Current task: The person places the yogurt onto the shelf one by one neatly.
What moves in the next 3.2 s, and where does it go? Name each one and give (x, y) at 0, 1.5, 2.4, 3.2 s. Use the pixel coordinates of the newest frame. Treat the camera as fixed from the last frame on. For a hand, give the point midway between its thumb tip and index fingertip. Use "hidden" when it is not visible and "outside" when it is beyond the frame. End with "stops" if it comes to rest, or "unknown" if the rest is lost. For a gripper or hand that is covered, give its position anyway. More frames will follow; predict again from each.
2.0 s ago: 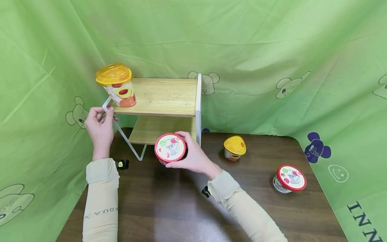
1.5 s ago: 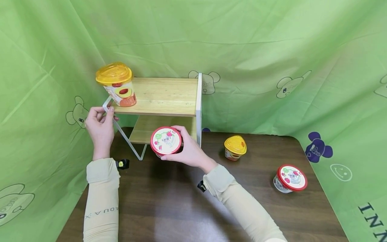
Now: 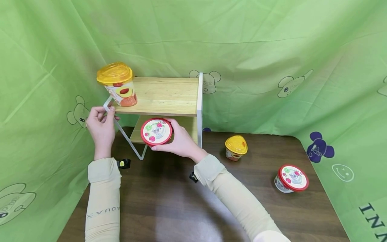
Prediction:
yogurt cup with round red lid: (157, 133) (154, 126) (152, 126) (147, 124)
right hand: (160, 132) (155, 122) (152, 122) (147, 120)

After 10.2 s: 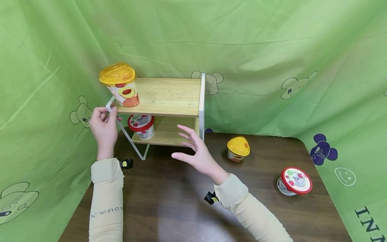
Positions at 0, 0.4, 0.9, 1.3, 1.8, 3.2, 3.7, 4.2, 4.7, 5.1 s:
right hand: (178, 140) (188, 139) (201, 135) (216, 133) (233, 131) (255, 131) (254, 135) (251, 138) (247, 142) (244, 143)

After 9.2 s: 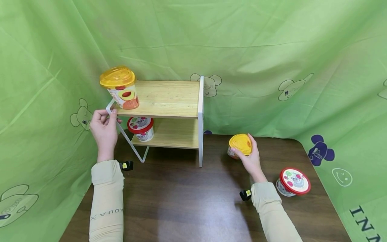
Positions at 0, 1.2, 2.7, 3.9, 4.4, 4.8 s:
yogurt cup with triangular yellow lid: (239, 147) (240, 143) (239, 140) stops

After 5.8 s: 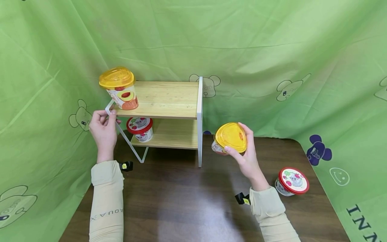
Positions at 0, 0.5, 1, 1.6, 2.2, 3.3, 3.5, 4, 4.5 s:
yogurt cup with triangular yellow lid: (229, 139) (222, 141) (217, 142) (208, 143) (197, 144) (177, 141) (176, 140) (173, 138) (175, 131)
right hand: (237, 136) (231, 138) (224, 140) (215, 141) (203, 142) (184, 139) (182, 138) (179, 137) (182, 130)

